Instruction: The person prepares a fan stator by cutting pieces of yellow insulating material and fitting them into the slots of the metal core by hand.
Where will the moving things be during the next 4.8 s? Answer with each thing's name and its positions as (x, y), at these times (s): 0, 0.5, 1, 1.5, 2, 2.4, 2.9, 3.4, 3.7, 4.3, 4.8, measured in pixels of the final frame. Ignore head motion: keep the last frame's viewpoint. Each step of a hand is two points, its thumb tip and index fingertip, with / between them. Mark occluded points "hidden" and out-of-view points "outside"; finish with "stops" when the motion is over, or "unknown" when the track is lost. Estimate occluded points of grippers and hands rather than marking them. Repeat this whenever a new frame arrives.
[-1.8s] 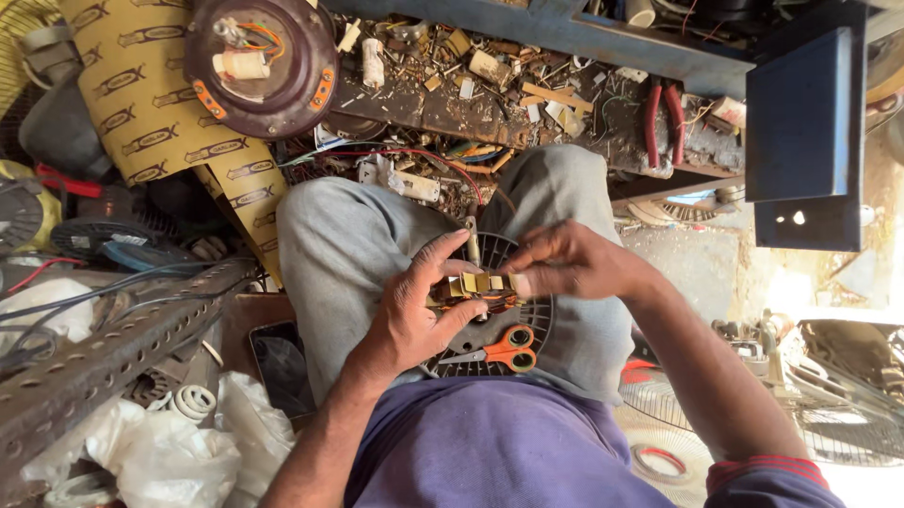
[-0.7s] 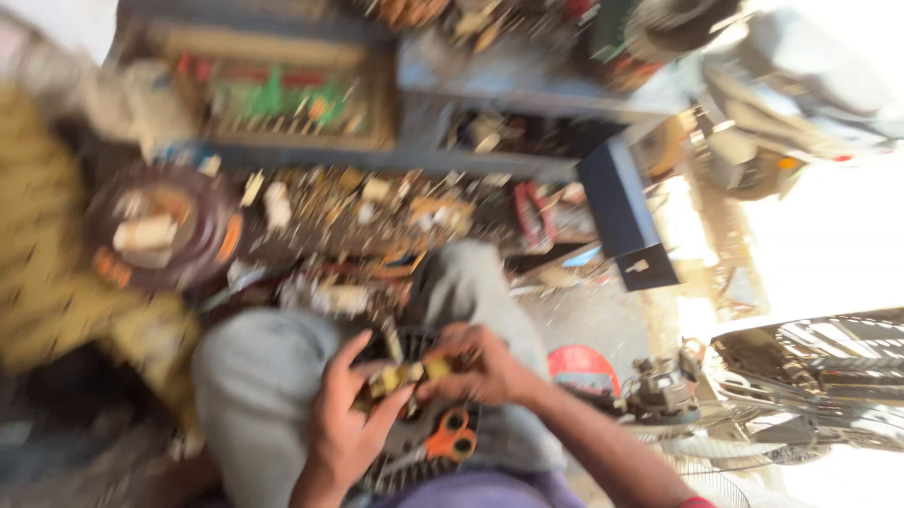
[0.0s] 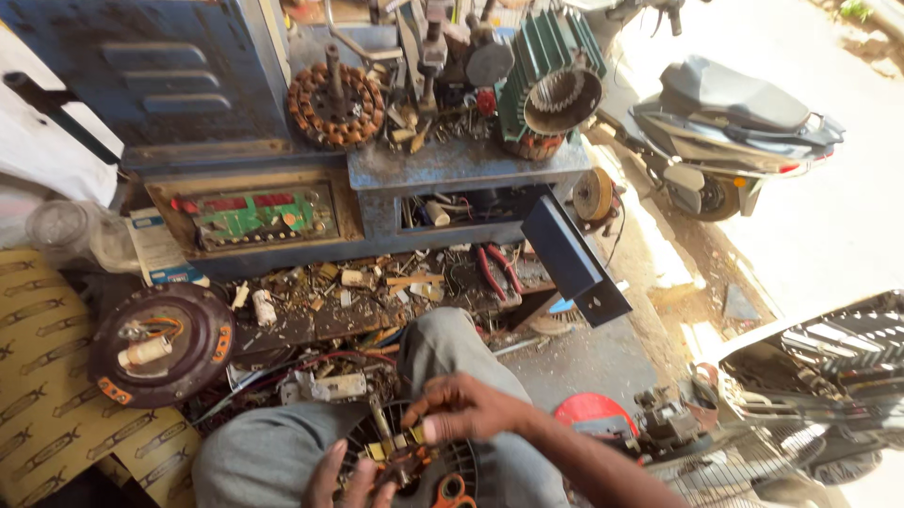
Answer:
left hand: (390, 481)/(354, 451) (392, 463)/(364, 433) (373, 427)/(351, 409) (395, 415)/(383, 416) (372, 447)/(377, 440) (355, 448)/(357, 439) (348, 429)/(335, 425) (342, 442)/(341, 435) (375, 424)/(371, 416) (362, 411)/(359, 401) (365, 444)/(356, 425)
right hand: (423, 446)/(410, 429) (415, 434)/(407, 425) (409, 431)/(400, 427) (386, 392)/(386, 390) (399, 399)/(394, 393) (423, 477)/(422, 470) (386, 418)/(382, 411) (406, 487)/(409, 481) (400, 444)/(392, 439) (373, 396)/(372, 386) (385, 413)/(379, 407)

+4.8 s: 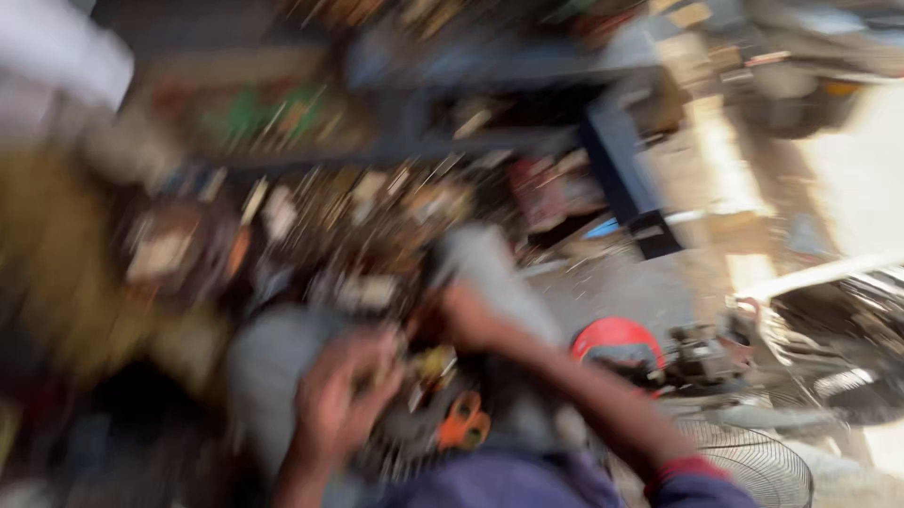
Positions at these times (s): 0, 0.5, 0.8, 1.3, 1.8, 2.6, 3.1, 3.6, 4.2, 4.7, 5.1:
thin copper wire: hidden (433, 389) (375, 314) (382, 337) (442, 370) (389, 319) (387, 341) (441, 355) (434, 344) (449, 370) (389, 361)
left hand: (392, 367)/(384, 348) (380, 409)/(382, 396) (376, 352)/(371, 347) (373, 404)/(369, 400) (389, 422)/(385, 403) (368, 362)/(364, 355) (379, 403)/(374, 396) (384, 428)/(376, 416) (388, 415)/(378, 402) (374, 396)/(370, 386) (386, 357)/(382, 350)
right hand: (415, 333)/(410, 326) (460, 413)/(449, 402) (395, 307)/(391, 303) (408, 341)/(403, 332) (444, 374)/(439, 367) (413, 318)/(407, 312) (409, 343)/(397, 333) (452, 350)/(443, 348) (436, 349)/(443, 343) (454, 393)/(453, 391) (420, 362)/(419, 353)

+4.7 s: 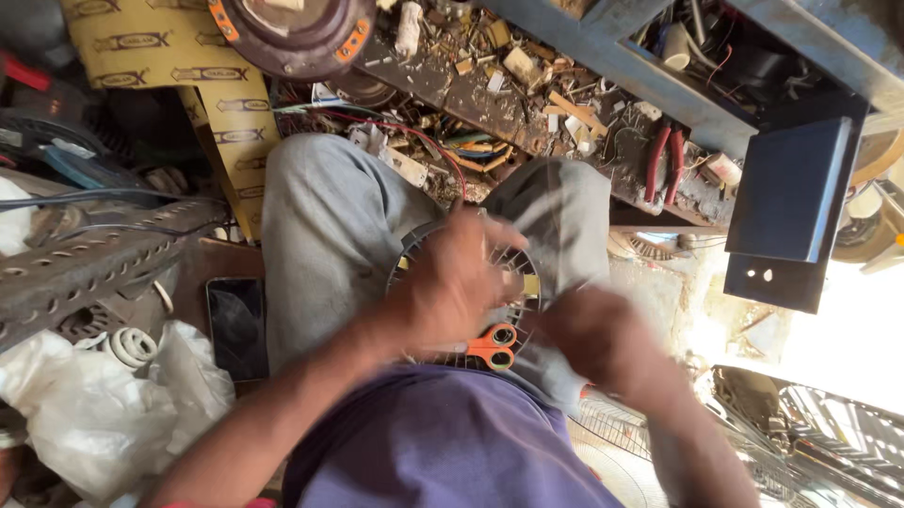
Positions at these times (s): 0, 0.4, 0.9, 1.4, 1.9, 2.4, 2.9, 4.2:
thin copper wire: (554, 299) (501, 253) (531, 221) (542, 222) (556, 262) (569, 299) hidden (541, 263)
left hand: (503, 279)/(503, 267) (508, 248)/(504, 238) (530, 245)/(516, 238) (532, 285)/(532, 270) (516, 310)/(520, 300) (517, 284)/(524, 272) (484, 268)/(486, 256) (520, 315)/(518, 304)
right hand: (545, 322)/(546, 319) (525, 273)/(534, 265) (537, 227)/(539, 218) (535, 239)/(530, 225) (549, 268)/(556, 263) (568, 320)/(573, 315) (506, 344)/(510, 342) (548, 270)/(542, 264)

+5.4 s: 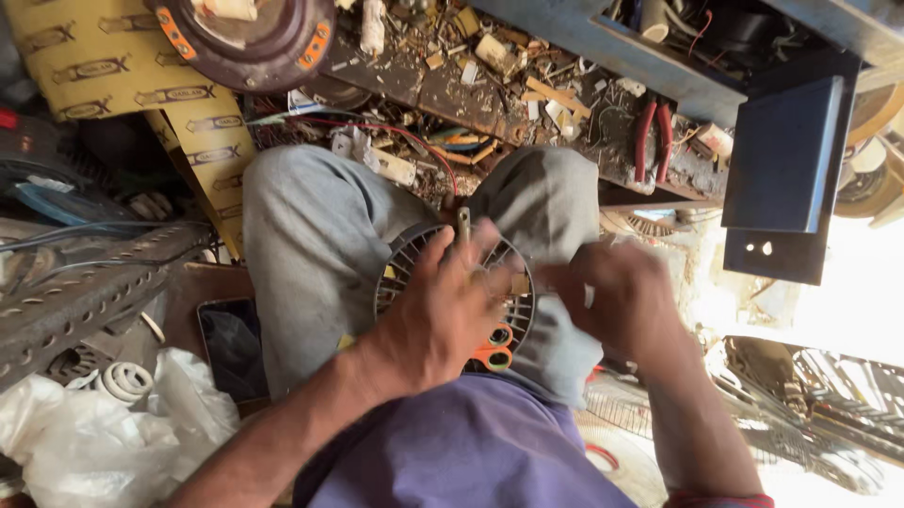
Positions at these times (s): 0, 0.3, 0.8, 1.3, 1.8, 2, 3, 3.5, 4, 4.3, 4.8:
thin copper wire: (509, 217) (504, 207) (534, 175) (520, 245) (557, 270) (543, 172) (493, 241) (470, 272) (497, 206) (532, 184) (486, 321)
left hand: (489, 308)/(496, 287) (504, 245)/(495, 230) (508, 290)/(510, 267) (498, 304)/(502, 291) (486, 288)/(482, 284) (504, 267)/(504, 257) (483, 274)/(485, 261) (486, 248)/(467, 238) (500, 257)/(487, 241) (496, 303)/(489, 287) (469, 260)/(463, 253)
right hand: (534, 295)/(528, 289) (515, 224)/(513, 221) (509, 216)/(503, 208) (535, 257)/(536, 248) (527, 330)/(512, 314) (513, 213)/(519, 202) (523, 336)/(523, 335) (500, 285)/(508, 280) (511, 218)/(505, 215) (543, 332)/(541, 328) (502, 328)/(505, 326)

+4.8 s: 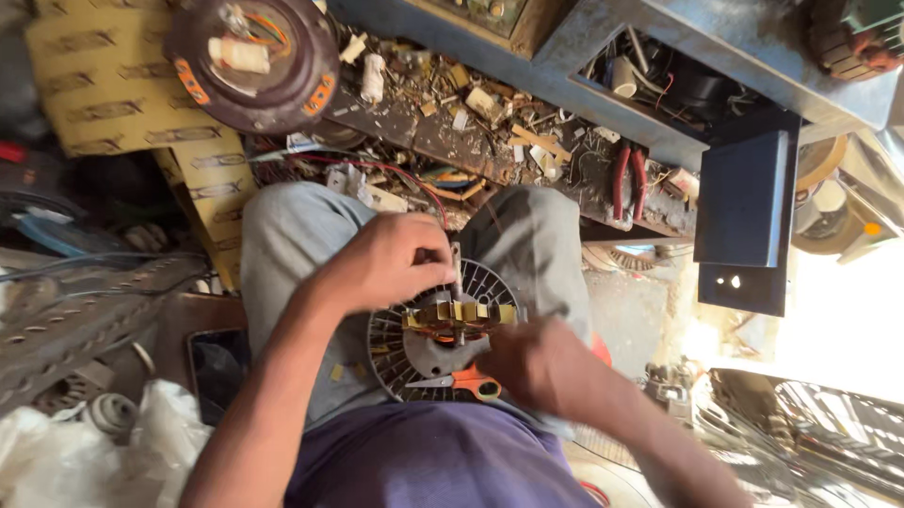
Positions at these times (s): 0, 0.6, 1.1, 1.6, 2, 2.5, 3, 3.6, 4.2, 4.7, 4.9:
thin copper wire: (477, 346) (497, 221) (495, 260) (519, 209) (511, 336) (489, 356) (470, 285) (474, 284) (480, 261) (507, 244) (465, 328)
left hand: (462, 287)/(456, 280) (464, 281)/(452, 275) (496, 272)/(486, 260) (502, 292)/(490, 280) (479, 313)/(484, 307) (464, 303)/(466, 293) (476, 279)/(463, 265) (481, 279)/(469, 268) (486, 275)/(473, 267) (497, 278)/(488, 268) (458, 288)/(462, 285)
right hand: (493, 354)/(496, 351) (495, 339)/(500, 333) (511, 270)/(519, 262) (503, 257)/(500, 244) (534, 352)/(526, 344) (502, 367)/(505, 366) (506, 293)/(507, 292) (500, 295)/(499, 296) (496, 281)/(493, 275) (501, 247)/(500, 239) (492, 337)/(494, 335)

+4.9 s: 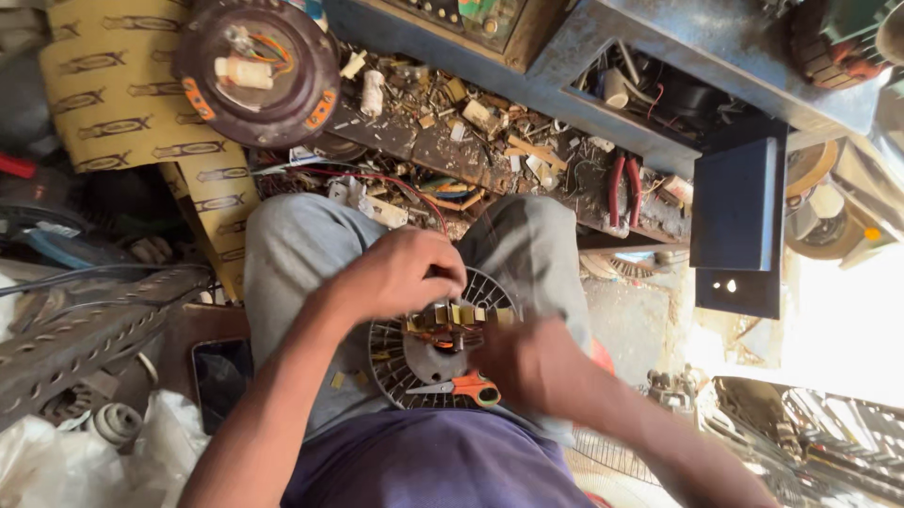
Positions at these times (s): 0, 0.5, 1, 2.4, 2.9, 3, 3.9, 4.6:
fan stator with yellow insulation: (456, 320) (456, 320) (456, 320) (456, 320) (456, 320) (456, 320) (480, 318) (483, 318)
thin copper wire: (468, 332) (485, 276) (507, 248) (473, 312) (489, 266) (481, 347) (495, 277) hidden
left hand: (461, 292)/(465, 289) (489, 283)/(476, 271) (497, 291)/(488, 288) (473, 287)/(468, 278) (490, 265)/(477, 263) (469, 290)/(472, 285) (477, 339)/(478, 326) (463, 313)/(466, 304)
right hand: (494, 341)/(496, 340) (499, 289)/(498, 284) (510, 256)/(504, 244) (497, 340)/(490, 333) (498, 277)/(502, 268) (501, 358)/(503, 353) (511, 277)/(512, 271) (495, 322)/(503, 312)

